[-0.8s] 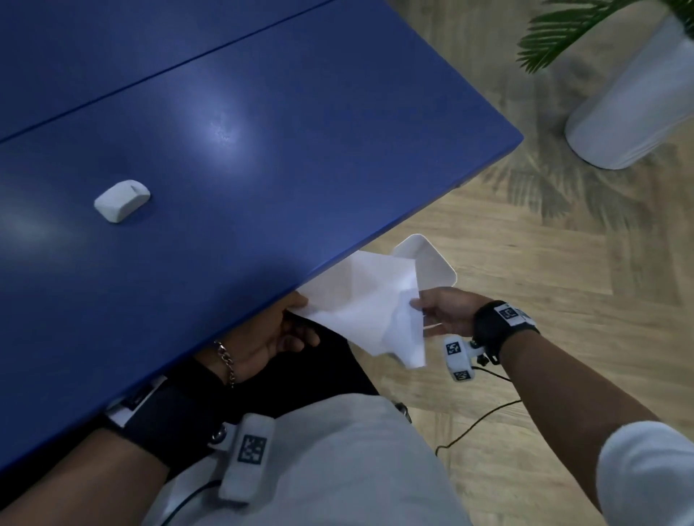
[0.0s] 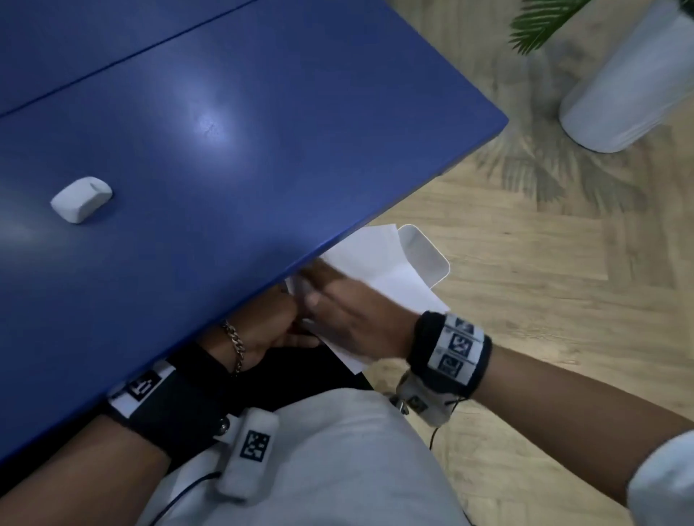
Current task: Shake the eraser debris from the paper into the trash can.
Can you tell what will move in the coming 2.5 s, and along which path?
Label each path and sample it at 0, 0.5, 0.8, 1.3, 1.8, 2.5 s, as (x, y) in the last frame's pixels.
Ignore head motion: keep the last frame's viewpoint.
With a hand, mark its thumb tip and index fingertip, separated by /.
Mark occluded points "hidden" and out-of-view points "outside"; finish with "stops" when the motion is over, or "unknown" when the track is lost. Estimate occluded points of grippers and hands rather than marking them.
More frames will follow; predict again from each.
white sheet of paper: (374, 277) (346, 309) (345, 319) (387, 336) (299, 313) outside
left hand: (312, 298)/(324, 289) (311, 300)/(310, 291) (308, 303)/(312, 291) (359, 337)/(346, 354) outside outside
right hand: (306, 291)/(288, 257) (360, 265)/(361, 244) (394, 307)/(388, 284) (415, 299)/(406, 294) (426, 226)/(405, 225) unknown

